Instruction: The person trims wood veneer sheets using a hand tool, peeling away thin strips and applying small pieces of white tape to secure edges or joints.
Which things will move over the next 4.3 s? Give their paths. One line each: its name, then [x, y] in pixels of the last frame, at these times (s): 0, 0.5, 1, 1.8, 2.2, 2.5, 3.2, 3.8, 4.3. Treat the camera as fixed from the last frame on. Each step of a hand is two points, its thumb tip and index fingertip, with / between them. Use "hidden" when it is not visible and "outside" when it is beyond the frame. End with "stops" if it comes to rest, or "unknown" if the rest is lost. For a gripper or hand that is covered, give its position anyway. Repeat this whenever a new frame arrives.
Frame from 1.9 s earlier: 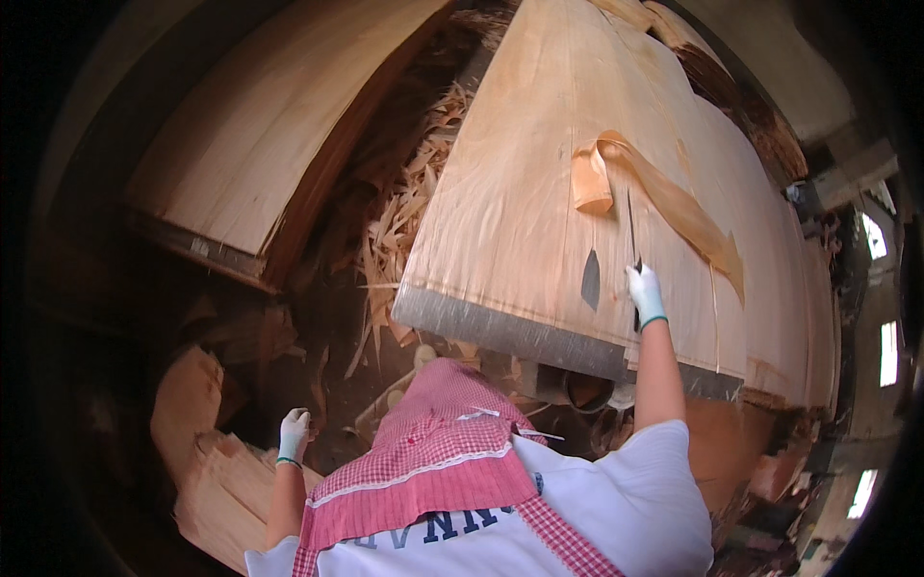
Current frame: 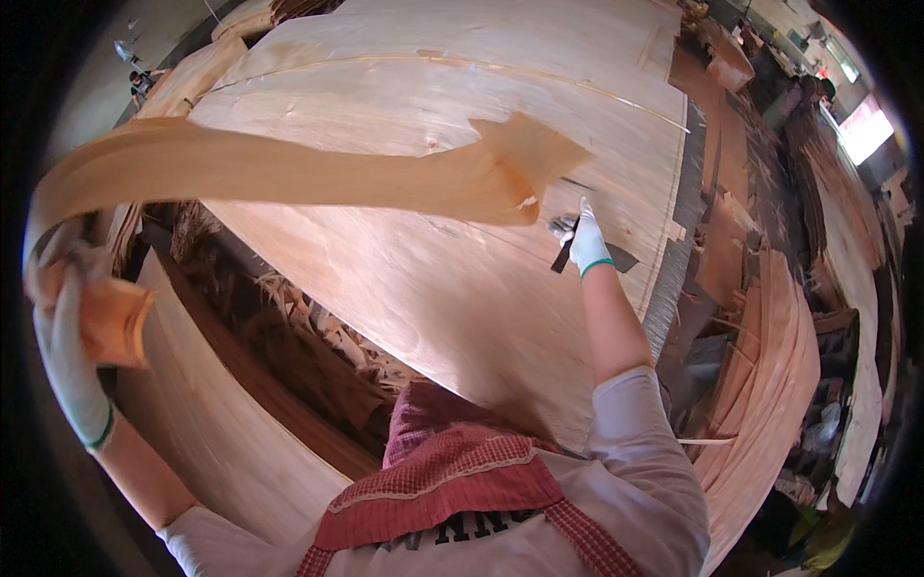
thin orange veneer sheet: [296, 173] [391, 179] [488, 122] [487, 177] [511, 190] [507, 186] [513, 199] [518, 201] [498, 192]
black hand knife: [564, 250] [589, 166] [604, 242] [581, 225] [585, 259] [645, 324] [656, 325] [651, 332] [635, 261]
left hand: [80, 272]/[75, 234] [160, 98]/[163, 83] [294, 70]/[296, 58] [508, 212]/[515, 206] [501, 219]/[515, 211] [480, 203]/[497, 188] [478, 200]/[487, 191] [479, 206]/[488, 196] [500, 185]/[499, 183]
right hand: [583, 196]/[568, 214] [602, 127]/[606, 129] [637, 210]/[636, 213] [559, 219]/[557, 214] [580, 258]/[586, 258] [647, 288]/[648, 302] [660, 294]/[658, 302] [652, 303]/[656, 316] [633, 254]/[635, 257]

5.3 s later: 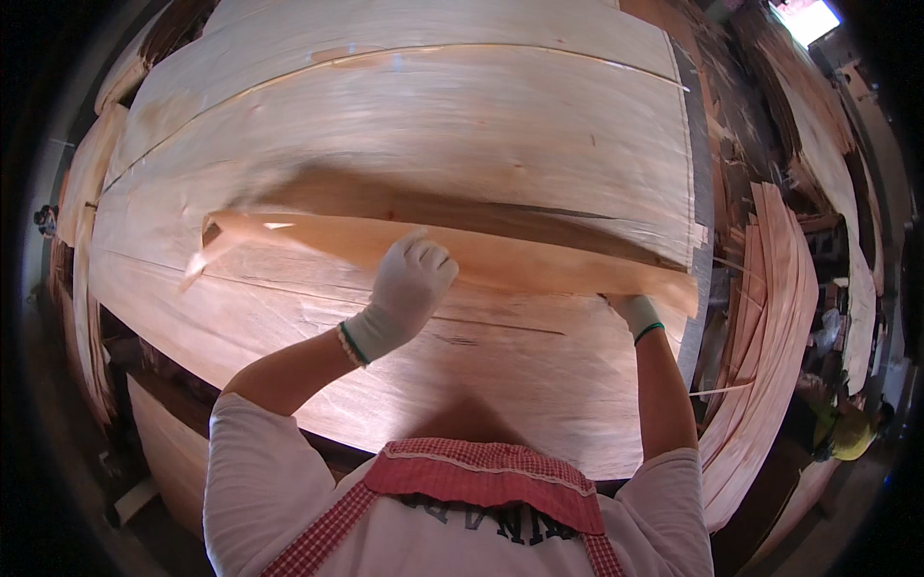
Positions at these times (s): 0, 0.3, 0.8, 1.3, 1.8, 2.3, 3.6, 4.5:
thin orange veneer sheet: [455, 257] [458, 231] [422, 227] [401, 228] [468, 230] [503, 245] [475, 235] [399, 221]
black hand knife: [624, 279] [614, 274] [624, 292] [535, 268] [441, 246] [514, 271] [672, 291] [416, 155]
left hand: [447, 268]/[449, 264] [478, 185]/[486, 168] [354, 180]/[341, 161] [350, 180]/[339, 156] [399, 200]/[393, 175] [470, 228]/[472, 201] [607, 271]/[611, 247] [372, 174]/[340, 139]
right hand: [594, 283]/[600, 261] [594, 281]/[603, 264] [599, 272]/[604, 284] [379, 202]/[387, 201] [459, 265]/[462, 259] [534, 289]/[537, 280] [678, 303]/[679, 295] [428, 158]/[440, 153]

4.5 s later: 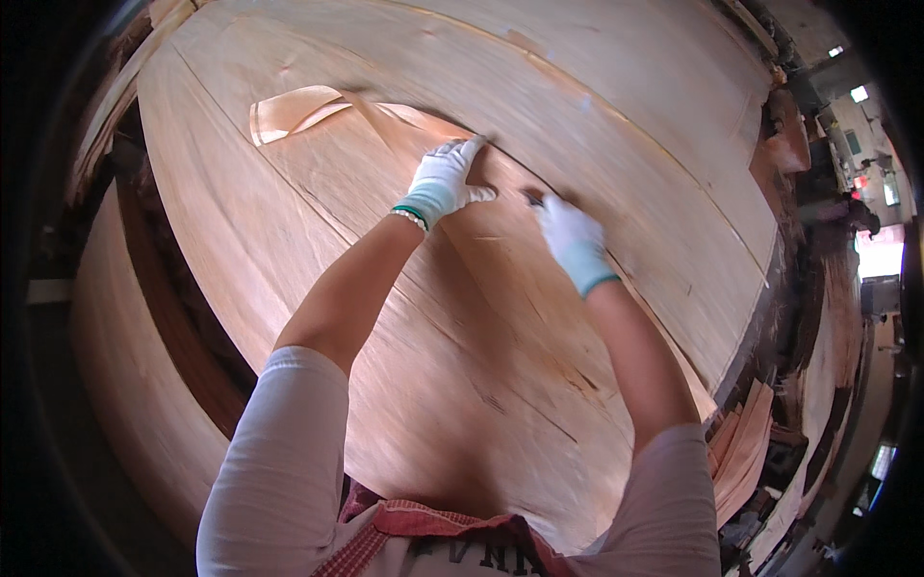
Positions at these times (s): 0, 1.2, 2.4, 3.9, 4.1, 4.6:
thin orange veneer sheet: [484, 252] [603, 344] [553, 300] [462, 571] [425, 546] [490, 452]
black hand knife: [534, 199] [606, 300] [600, 349] [567, 502] [515, 405] [535, 390]
left hand: [487, 190]/[480, 135] [505, 216]/[520, 194] [443, 174]/[454, 168] [376, 455]/[383, 440] [330, 357]/[336, 321] [465, 380]/[466, 363]
right hand: [544, 211]/[554, 213] [614, 312]/[616, 309] [600, 357]/[612, 345] [558, 503]/[568, 494] [510, 412]/[527, 409] [522, 402]/[534, 396]

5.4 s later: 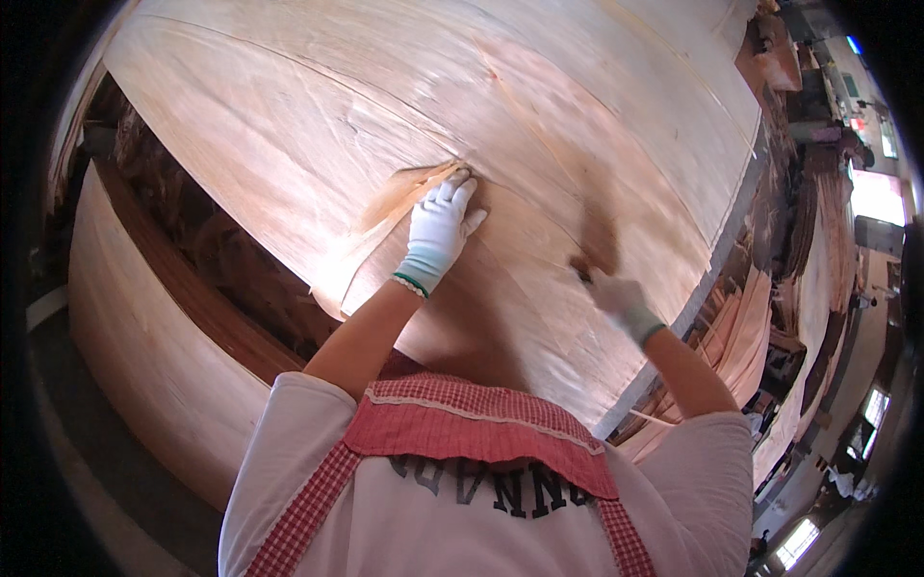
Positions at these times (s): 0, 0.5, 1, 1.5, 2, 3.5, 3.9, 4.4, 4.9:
thin orange veneer sheet: [541, 195] [542, 191] [592, 176] stops
black hand knife: [582, 271] [533, 225] [587, 240] [534, 314] hidden hidden [733, 289] hidden hidden
veneer offcut: [383, 231] [378, 229] [421, 216] [495, 246] [438, 375] hidden hidden hidden hidden
left hand: [481, 212]/[470, 180] [483, 215]/[473, 175] [492, 202]/[516, 167] [483, 205]/[481, 201] [387, 362]/[398, 337] [769, 477]/[778, 470] [703, 366]/[701, 352] [715, 329]/[708, 321] [709, 308]/[700, 300]
right hand: [576, 278]/[585, 278] [533, 243]/[544, 242] [575, 250]/[587, 243] [532, 318]/[537, 309] [494, 391]/[494, 375] [683, 407]/[676, 402] [733, 289]/[726, 288] [674, 237]/[677, 221] [674, 237]/[675, 227]

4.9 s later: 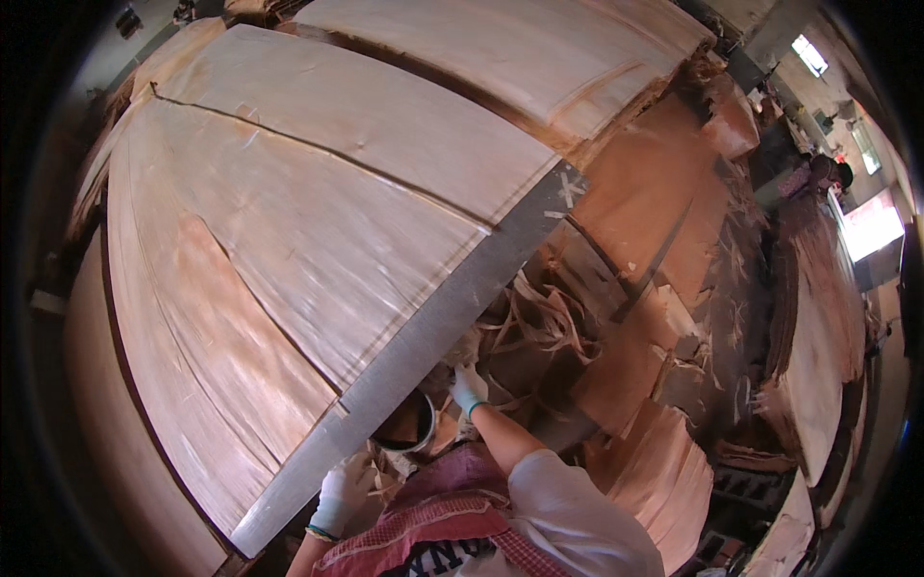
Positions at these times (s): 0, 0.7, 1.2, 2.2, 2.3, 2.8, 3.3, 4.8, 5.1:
black hand knife: hidden hidden hidden hidden hidden [433, 414] [424, 419] [354, 368] [272, 412]
long white tape strip: hidden [467, 407] [559, 438] [451, 461] [468, 447] [383, 495] [316, 525] [362, 400] [310, 426]
left hand: [373, 469]/[369, 457] [424, 451]/[421, 421] [477, 465]/[475, 464] [408, 452]/[409, 450] [402, 448]/[404, 446] [403, 407]/[395, 407] outside [333, 518]/[333, 520] [277, 472]/[253, 461]
right hand: [452, 379]/[460, 367] [457, 439]/[462, 428] [644, 436]/[644, 411] [488, 466]/[489, 450] [537, 435]/[542, 424] [421, 414]/[421, 409] [410, 421]/[412, 414] [347, 384]/[354, 382] [278, 422]/[284, 417]

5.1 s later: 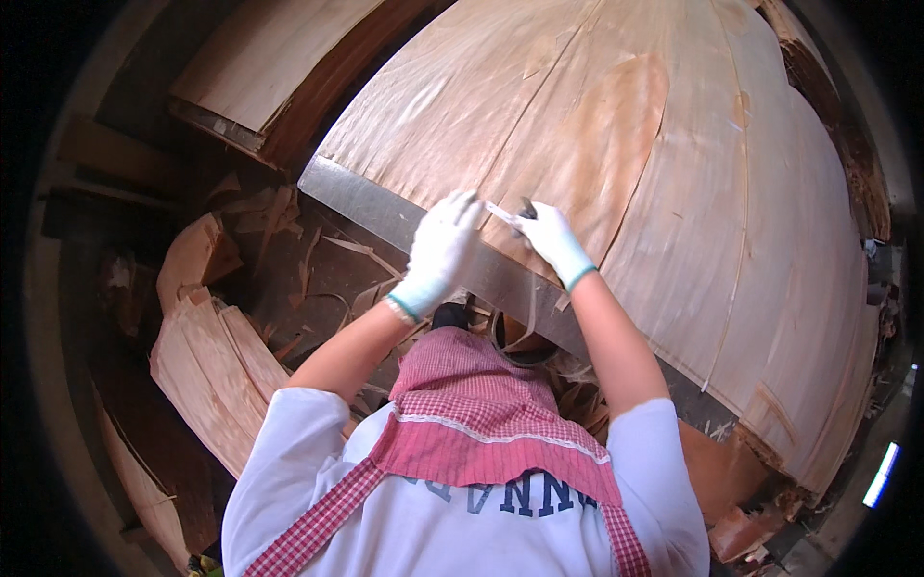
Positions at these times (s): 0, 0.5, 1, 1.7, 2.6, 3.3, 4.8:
black hand knife: [528, 211] [605, 279] [615, 290] [790, 330] [575, 40] [542, 80] [680, 63]
long white tape strip: [527, 260] [566, 292] [588, 325] hidden [570, 58] [643, 146] [683, 128]
left hand: [472, 234]/[479, 204] [506, 248]/[498, 205] [596, 321]/[611, 288] [609, 219]/[611, 187] [553, 51]/[558, 37] [525, 87]/[531, 76] [660, 70]/[660, 47]
right hand: [521, 220]/[525, 225] [588, 280]/[597, 285] [605, 294]/[617, 298] [785, 321]/[785, 323] [565, 45]/[575, 52] [534, 86]/[546, 92] [670, 64]/[674, 73]

